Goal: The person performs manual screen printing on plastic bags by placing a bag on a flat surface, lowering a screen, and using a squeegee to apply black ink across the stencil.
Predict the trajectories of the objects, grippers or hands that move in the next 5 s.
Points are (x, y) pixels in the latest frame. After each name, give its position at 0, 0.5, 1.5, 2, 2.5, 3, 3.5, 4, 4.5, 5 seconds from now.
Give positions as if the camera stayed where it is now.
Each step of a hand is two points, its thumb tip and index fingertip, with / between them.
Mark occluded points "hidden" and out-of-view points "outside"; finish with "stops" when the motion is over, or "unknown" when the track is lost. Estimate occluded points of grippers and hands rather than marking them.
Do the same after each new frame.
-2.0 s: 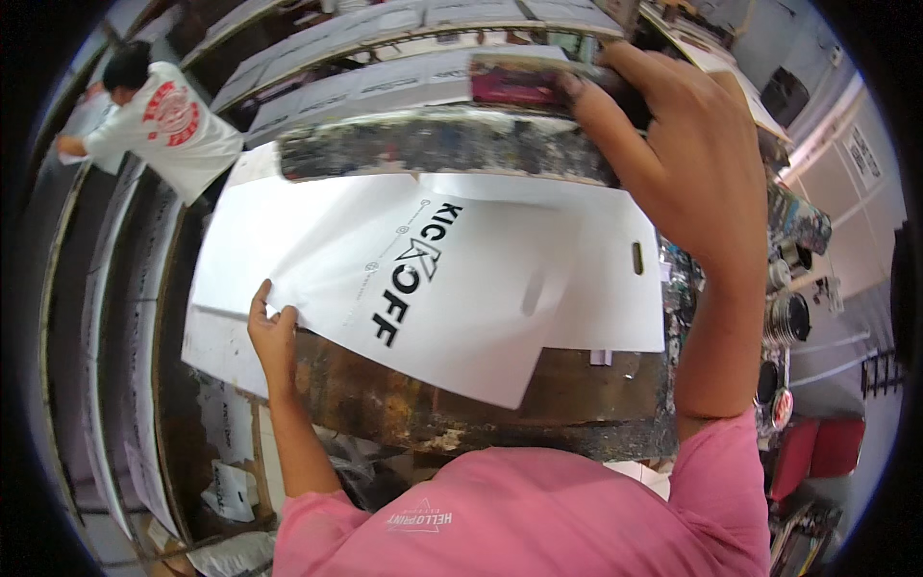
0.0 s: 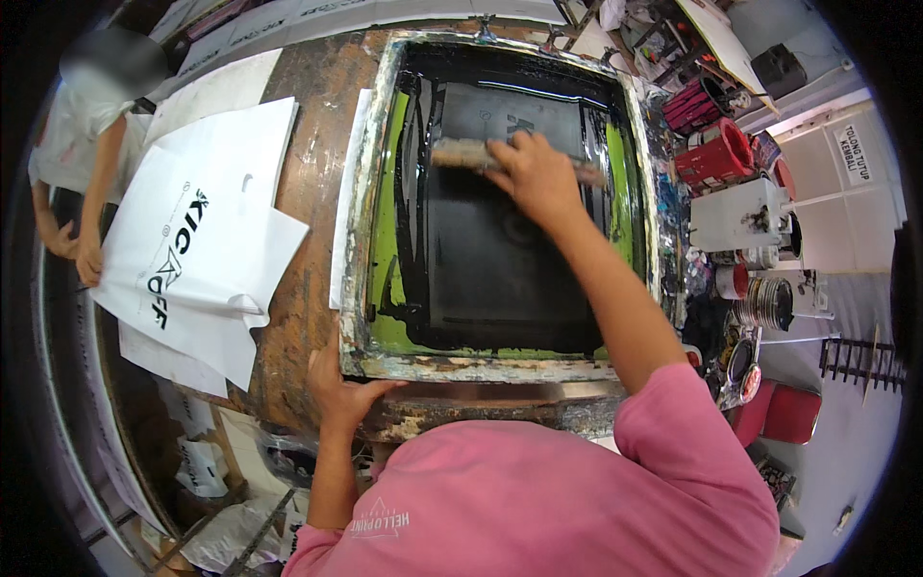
wooden screen printing frame: (505, 216) (494, 227) (559, 109) (510, 1) (507, 40) (448, 8) (477, 122) (508, 213) (501, 214) (508, 204)
wooden squeegee: (516, 162) (524, 330) outside outside outside outside (627, 71) (520, 352) (510, 156) (527, 280)
white plastic bag: (346, 202) (346, 202) (346, 202) (494, 208) (479, 213) (243, 280) (150, 333) stops
left hand: (403, 382)/(336, 318) (405, 364)/(345, 304) (447, 309)/(388, 259) (463, 319)/(392, 266) (314, 257)/(299, 219) (131, 290)/(116, 261) (303, 325)/(241, 189) (401, 370)/(340, 308) (402, 386)/(338, 317) (398, 367)/(335, 309)
right hand: (488, 175)/(492, 148) (497, 347)/(506, 315) (749, 14)/(748, 98) outside/(743, 57) unknown

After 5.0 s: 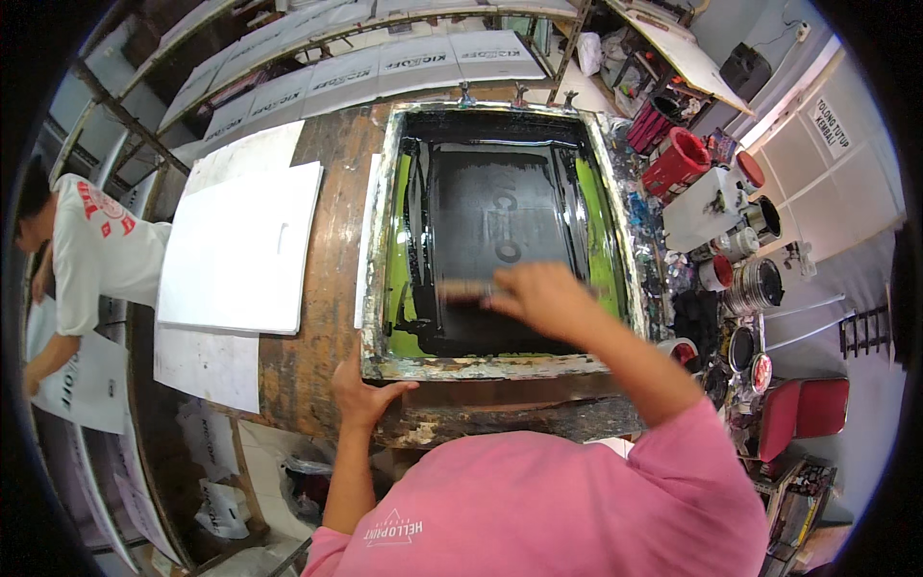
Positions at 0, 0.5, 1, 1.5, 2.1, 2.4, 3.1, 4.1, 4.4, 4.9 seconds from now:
wooden screen printing frame: (498, 238) (495, 225) (462, 129) (470, 120) (476, 142) (489, 222) (493, 236) (499, 241) (500, 242) (465, 166)
wooden squeegee: (516, 294) (514, 206) (509, 139) (499, 57) (520, 72) (533, 241) (490, 141) (513, 329) (521, 330) (483, 108)
white plastic bag: (366, 242) (366, 242) (366, 242) (492, 234) (271, 288) (215, 307) (215, 307) (215, 307) hidden hidden
left hand: (414, 384)/(359, 335) (364, 314)/(285, 261) (453, 353)/(395, 308) (367, 259)/(349, 234) (190, 294)/(156, 280) (346, 353)/(301, 251) (421, 394)/(362, 341) (413, 378)/(366, 334) (403, 362)/(345, 313) (447, 342)/(388, 296)
right hand: (485, 298)/(504, 282) (511, 223)/(544, 203) (535, 41)/(556, 85) (521, 34)/(582, 69) (530, 81)/(555, 37) (518, 260)/(541, 178) (467, 150)/(464, 131) (484, 346)/(500, 326) (491, 351)/(506, 323) (494, 107)/(546, 102)

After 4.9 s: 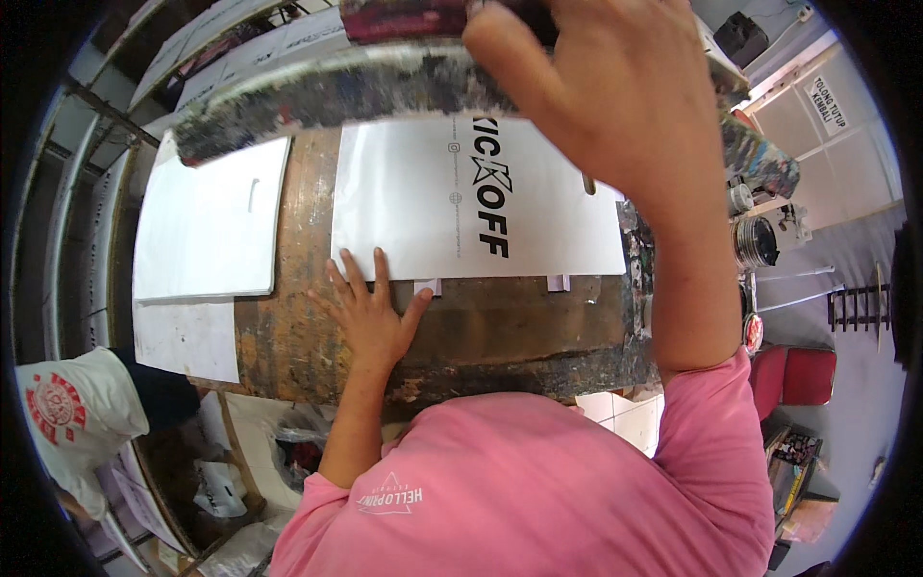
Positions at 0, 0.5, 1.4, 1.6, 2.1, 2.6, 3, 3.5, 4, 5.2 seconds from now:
wooden screen printing frame: (447, 79) (454, 40) (412, 9) (400, 12) (387, 75) (478, 182) (478, 188) (476, 193) (484, 184) outside
wooden squeegee: (469, 17) outside outside outside (486, 14) (505, 289) (491, 246) (474, 100) (512, 291) outside
white plastic bag: (476, 199) (476, 199) (400, 199) (339, 242) (187, 406) (187, 406) (187, 406) (187, 406) (187, 406) hidden
white plastic bag: hidden hidden (340, 190) (340, 190) (340, 190) (340, 190) (340, 190) (340, 190) (340, 190) (478, 163)
left hand: (429, 292)/(366, 246) (431, 298)/(366, 256) (275, 257)/(257, 228) (220, 297)/(203, 271) (265, 260)/(216, 201) (399, 334)/(348, 287) (403, 355)/(340, 302) (404, 353)/(340, 302) (395, 331)/(333, 287) (398, 206)/(368, 184)
right hand: (481, 12)/(540, 16) outside/(553, 7) outside outside (515, 30)/outside (492, 308)/(491, 274) (474, 272)/(471, 233) (442, 111)/(458, 95) (480, 308)/(493, 277) outside

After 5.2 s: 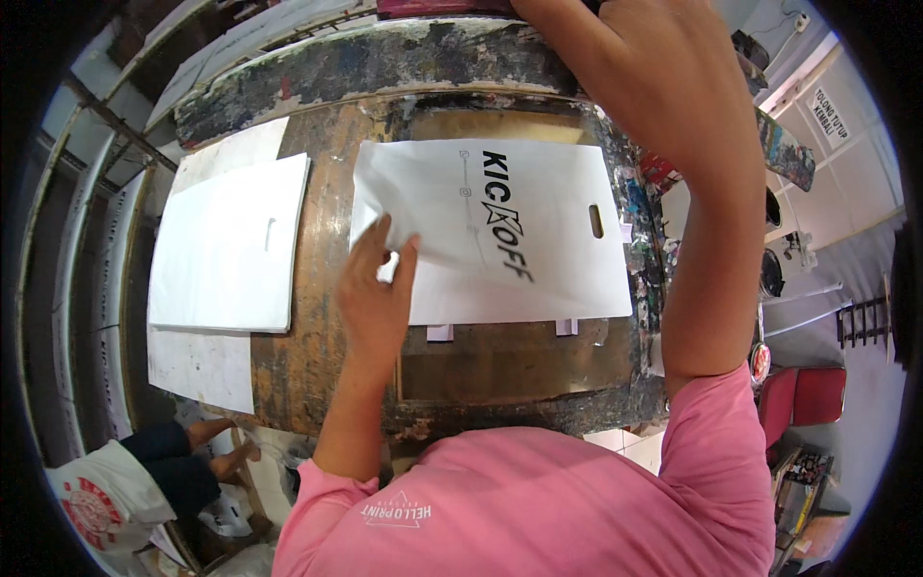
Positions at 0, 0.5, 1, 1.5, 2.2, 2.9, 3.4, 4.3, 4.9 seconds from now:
wooden screen printing frame: (461, 61) (451, 94) (486, 133) (495, 231) (492, 230) (492, 232) (500, 233) (468, 85) (460, 135)
wooden squeegee: (490, 6) (500, 21) (531, 71) (534, 304) (485, 128) (509, 315) (520, 319) (482, 25) (484, 65)
white plastic bag: (487, 216) (385, 266) (247, 382) (247, 382) (247, 382) (247, 382) (247, 382) hidden hidden
white plastic bag: (483, 303) (483, 303) (483, 303) (483, 303) (483, 303) (483, 303) (484, 275) (487, 218) (322, 306)
left hand: (410, 256)/(382, 232) (253, 325)/(230, 299) (233, 299)/(193, 265) (399, 373)/(352, 310) (416, 389)/(356, 339) (410, 378)/(352, 332) (390, 353)/(334, 309) (415, 263)/(381, 233) (222, 356)/(191, 342)
right hand: outside/(570, 37) outside/(570, 42) (518, 75)/(553, 7) (522, 316)/(513, 266) (459, 134)/(465, 120) (483, 330)/(486, 301) (483, 339)/(500, 311) (499, 10)/(557, 57) (501, 67)/(529, 44)

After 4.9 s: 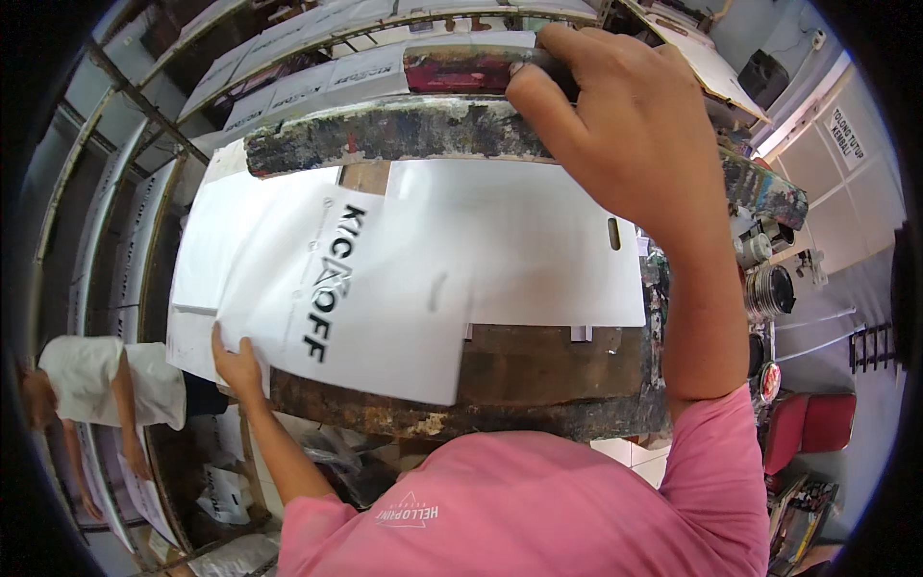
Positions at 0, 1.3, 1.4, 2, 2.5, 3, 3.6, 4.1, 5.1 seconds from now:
wooden screen printing frame: (490, 130) (514, 233) (515, 233) (512, 227) (523, 223) (527, 186) (521, 137) (532, 148) (509, 130)
wooden squeegee: (512, 72) (524, 306) (522, 292) (508, 146) (540, 325) (551, 191) (533, 76) (545, 92) (545, 63)
white plastic bag: (346, 296) (230, 353) (230, 353) (230, 353) (230, 353) hidden hidden hidden hidden
white plastic bag: (526, 245) (526, 245) (526, 245) (526, 245) (526, 245) (526, 245) (526, 245) (526, 245) (504, 228)
left hand: (243, 335)/(213, 320) (431, 376)/(380, 337) (430, 377)/(380, 338) (429, 375)/(385, 338) (430, 362)/(384, 324) (406, 274)/(334, 249) (459, 326)/(399, 288) (452, 319)/(405, 285) (397, 247)/(386, 224)
right hand: (525, 73)/(550, 55) (500, 327)/(501, 292) (500, 316)/(501, 281) (478, 153)/(493, 140) (508, 339)/(523, 316) (532, 203)/(561, 170) (537, 75)/(579, 66) (542, 91)/(578, 85) (554, 65)/(585, 62)

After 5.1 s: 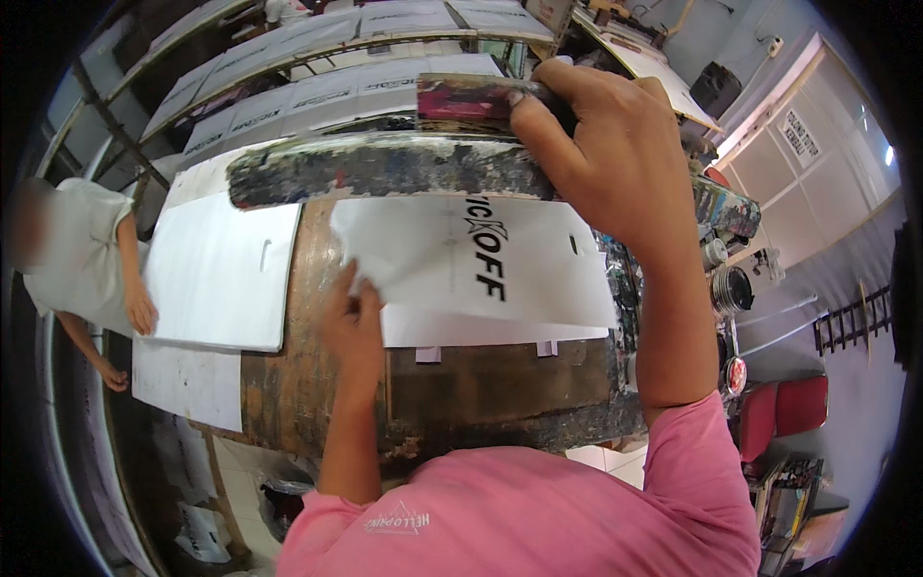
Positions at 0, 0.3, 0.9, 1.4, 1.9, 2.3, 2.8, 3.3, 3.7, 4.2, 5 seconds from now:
wooden screen printing frame: (483, 166) (481, 161) (500, 171) (493, 243) (480, 256) (471, 260) (475, 263) (479, 261) (491, 256) (480, 192) (485, 148)
wooden squeegee: (519, 101) (518, 97) (524, 117) (527, 283) (491, 210) (460, 156) (473, 262) (491, 349) (501, 338) (477, 133) (476, 90)
white plastic bag: (476, 260) (368, 280) (267, 307) (106, 313) (106, 313) (106, 313) (106, 313) hidden hidden hidden hidden
white plastic bag: (476, 329) (476, 329) (476, 329) (476, 329) (476, 329) (476, 329) (476, 329) (476, 329) (476, 329) (476, 329) (456, 269)
left hand: (364, 280)/(352, 257) (257, 357)/(235, 333) (223, 364)/(183, 356) (369, 338)/(312, 273) (398, 403)/(343, 356) (402, 418)/(346, 365) (397, 412)/(344, 360) (391, 394)/(342, 348) (378, 366)/(321, 326) (433, 361)/(376, 315) (321, 310)/(303, 281)
right hand: (529, 105)/(554, 99) (520, 95)/(551, 94) (515, 110)/(545, 102) (497, 296)/(520, 236) (481, 222)/(468, 198) (439, 162)/(439, 146) (450, 279)/(450, 253) (460, 362)/(475, 339) (467, 358)/(479, 325) (487, 134)/(537, 144) (483, 93)/(528, 91)

